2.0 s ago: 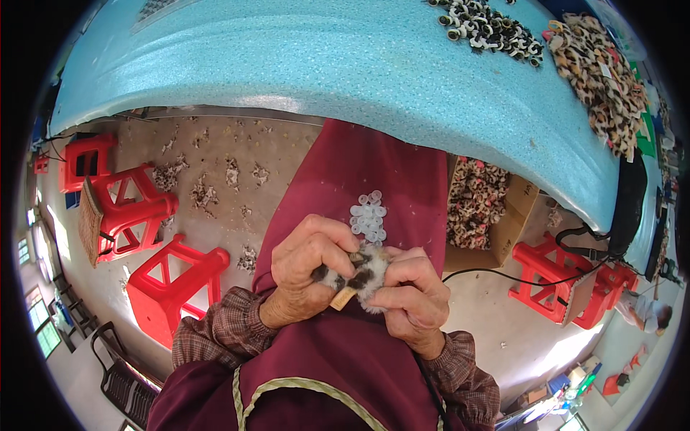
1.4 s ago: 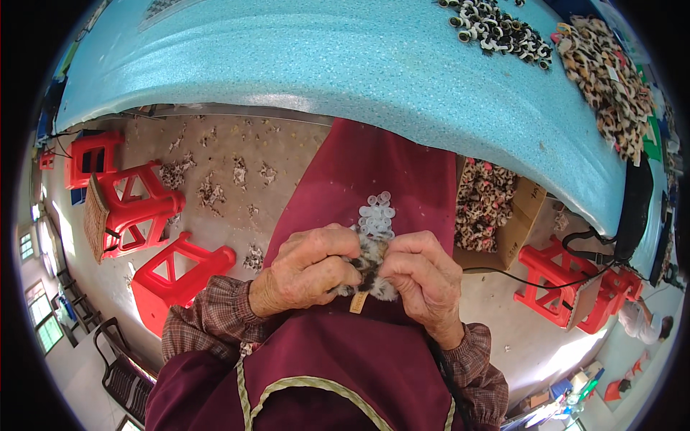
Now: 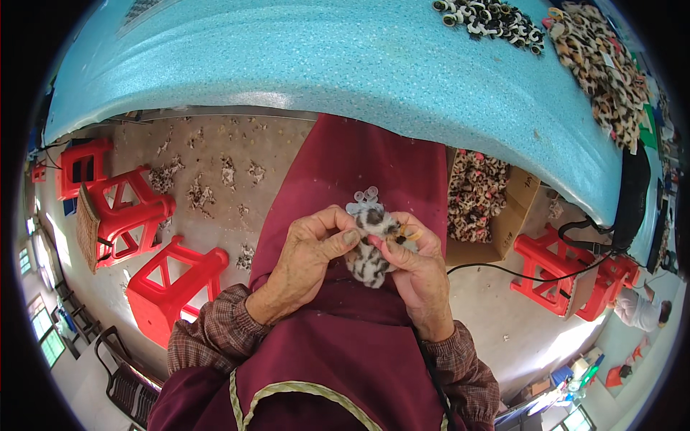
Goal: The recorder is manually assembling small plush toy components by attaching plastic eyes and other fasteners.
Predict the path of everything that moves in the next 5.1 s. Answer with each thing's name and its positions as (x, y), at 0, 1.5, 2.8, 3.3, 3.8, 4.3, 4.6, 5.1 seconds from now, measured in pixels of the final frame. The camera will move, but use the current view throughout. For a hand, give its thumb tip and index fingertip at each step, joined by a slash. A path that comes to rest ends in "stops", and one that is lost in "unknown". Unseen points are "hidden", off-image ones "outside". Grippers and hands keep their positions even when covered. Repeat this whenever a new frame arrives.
leopard-print plush toy piece: (372, 246) (370, 232) (372, 242) (383, 230) (372, 256) (373, 277) stops
left hand: (358, 233)/(356, 235) (365, 236)/(370, 203) (360, 219)/(372, 210) (379, 258)/(372, 227) (367, 230)/(379, 228) (371, 245)/(381, 237) stops
right hand: (382, 241)/(381, 217) (381, 236)/(389, 207) (397, 238)/(404, 210) (393, 242)/(405, 211) (416, 230)/(418, 211) (392, 236)/(393, 236) (400, 234)/(404, 233) (401, 237)/(400, 234)

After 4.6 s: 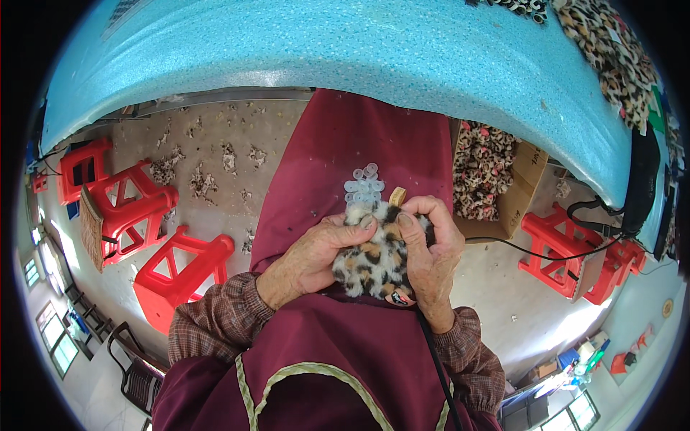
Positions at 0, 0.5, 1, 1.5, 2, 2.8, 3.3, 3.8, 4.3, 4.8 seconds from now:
leopard-print plush toy piece: (375, 253) (371, 257) (377, 261) (376, 257) (371, 262) (341, 217) (336, 213) (350, 217) (351, 221) (354, 252)
black and white plastic toy eye: hidden hidden hidden hidden hidden hidden (525, 29) (398, 213) (374, 220) hidden
left hand: (371, 221)/(385, 218) (369, 223)/(384, 220) (373, 230)/(392, 225) (375, 230)/(389, 228) (374, 228)/(384, 226) (328, 193)/(341, 184) (317, 189)/(328, 178) (339, 186)/(355, 185) (355, 199)/(362, 189) (363, 253)/(362, 227)
right hand: (401, 212)/(405, 212) (401, 216)/(401, 213) (408, 219)/(407, 215) (409, 219)/(411, 215) (394, 226)/(397, 218) (551, 95)/(549, 88) (524, 37)/(529, 24) (402, 220)/(401, 195) (380, 225)/(386, 211) (376, 239)/(377, 231)

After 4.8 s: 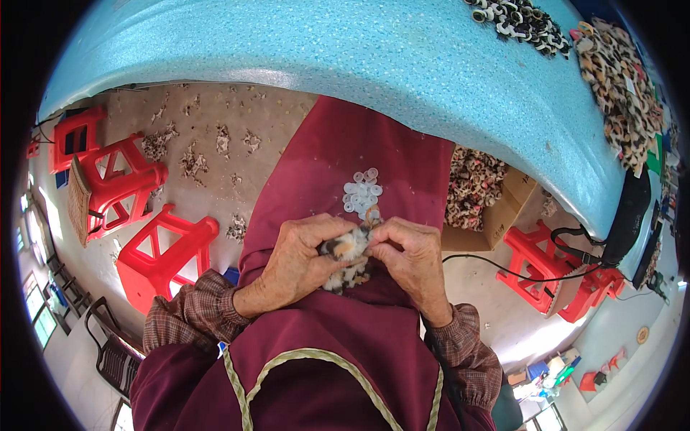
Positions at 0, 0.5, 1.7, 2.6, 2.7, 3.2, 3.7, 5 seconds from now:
leopard-print plush toy piece: (348, 256) (345, 262) (319, 252) (333, 266) (332, 269) (311, 241) (299, 240) (327, 284)
left hand: (356, 259)/(358, 233) (349, 265)/(348, 243) (325, 252)/(332, 243) (338, 255)/(346, 249) (329, 250)/(339, 246) (307, 222)/(303, 214) (288, 224)/(284, 218) (323, 286)/(330, 274)
right hand: (370, 245)/(372, 238) (360, 255)/(358, 250) (344, 255)/(345, 252) (350, 273)/(355, 269) (370, 274)/(371, 268) (586, 125)/(584, 124) (474, 170)/(462, 162) (326, 241)/(320, 240)

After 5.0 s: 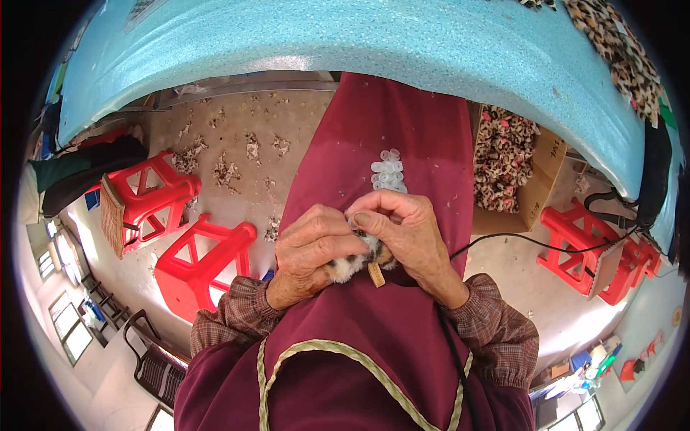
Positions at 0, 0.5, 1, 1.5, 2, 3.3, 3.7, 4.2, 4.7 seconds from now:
leopard-print plush toy piece: (359, 256) (354, 256) (353, 246) (349, 242) (355, 235) (362, 242) (359, 248) (364, 231) (374, 239)
left hand: (355, 260)/(361, 245) (350, 254)/(352, 237) (353, 232)/(357, 207) (352, 232)/(354, 211) (361, 230)/(362, 210) (367, 241)/(367, 223) (367, 249)/(364, 230) (366, 223)/(364, 207) (379, 250)/(383, 230)
right hand: (355, 212)/(350, 214) (358, 223)/(352, 226) (368, 222)/(365, 218) (359, 248)/(370, 232) (363, 246)/(376, 225) (368, 246)/(381, 229) (364, 252)/(382, 238) (388, 218)/(383, 206) (388, 214)/(390, 205)

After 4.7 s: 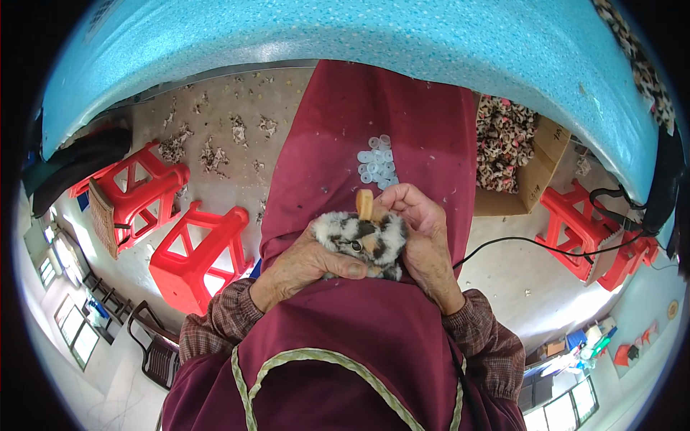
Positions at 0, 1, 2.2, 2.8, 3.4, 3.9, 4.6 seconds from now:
leopard-print plush toy piece: (361, 244) (361, 251) (348, 213) (347, 217) (355, 204) (357, 211) (379, 203)
black and white plastic toy eye: (356, 246) (361, 250) hidden hidden (350, 201) hidden hidden
black and white plastic toy eye: hidden hidden outside (567, 18) (450, 210) (388, 231) hidden
left hand: (367, 258)/(371, 232) (369, 260)/(383, 225) (347, 217)/(353, 192) (349, 218)/(357, 192) (355, 210)/(359, 187) (366, 218)/(366, 192) (395, 232)/(383, 195)
right hand: (377, 215)/(380, 204) (392, 218)/(387, 226) (565, 3)/outside (564, 24)/(564, 9) (449, 210)/(452, 190) (391, 234)/(391, 219) (392, 216)/(389, 214)

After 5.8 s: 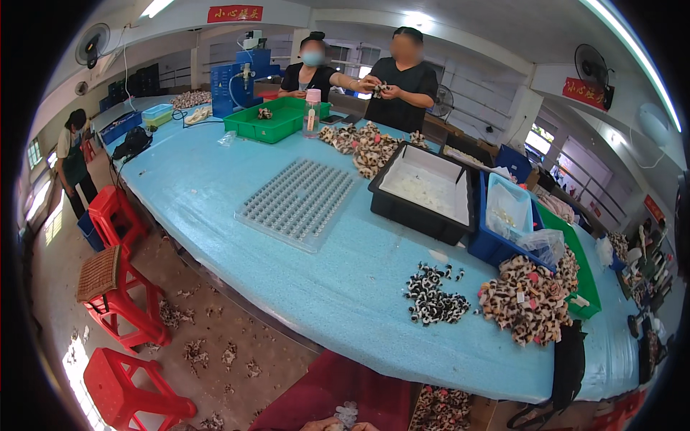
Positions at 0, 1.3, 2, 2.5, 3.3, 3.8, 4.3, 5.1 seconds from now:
leopard-print plush toy piece: hidden outside outside outside outside outside (311, 428) (294, 413)
left hand: outside/(350, 426) outside outside outside outside outside (313, 425)/(316, 418) (300, 413)/(296, 402)
right hand: outside/(352, 430) outside outside outside outside outside (448, 395)/(451, 392) (370, 410)/(367, 405)

